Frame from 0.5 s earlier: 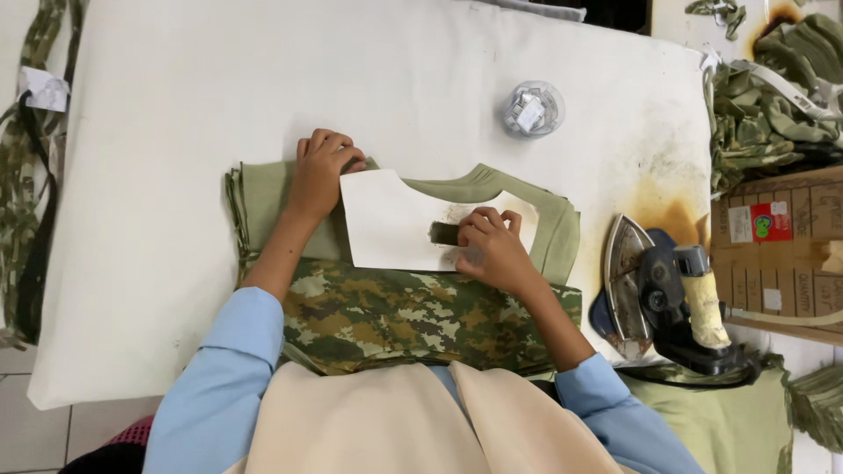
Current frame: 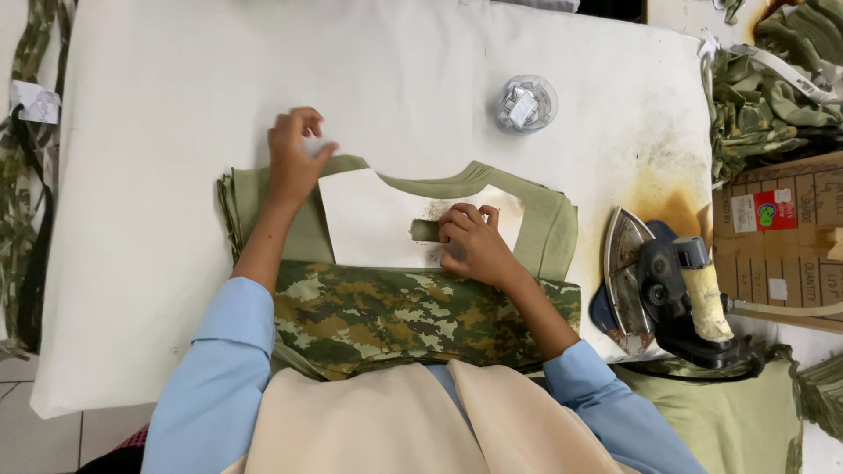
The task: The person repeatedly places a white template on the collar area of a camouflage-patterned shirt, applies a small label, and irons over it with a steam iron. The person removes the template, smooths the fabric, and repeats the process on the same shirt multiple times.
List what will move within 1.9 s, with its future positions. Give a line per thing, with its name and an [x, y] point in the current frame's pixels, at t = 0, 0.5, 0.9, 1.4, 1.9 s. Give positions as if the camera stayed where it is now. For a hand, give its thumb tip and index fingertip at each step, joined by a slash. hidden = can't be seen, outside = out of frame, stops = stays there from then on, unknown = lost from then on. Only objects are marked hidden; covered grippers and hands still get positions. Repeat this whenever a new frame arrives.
left hand: [337, 148]/[320, 123] [377, 259]/[367, 191] [380, 260]/[367, 179] [378, 261]/[369, 183] [382, 249]/[363, 179]
right hand: [444, 254]/[447, 244] [452, 238]/[470, 197] [449, 237]/[484, 188] stops

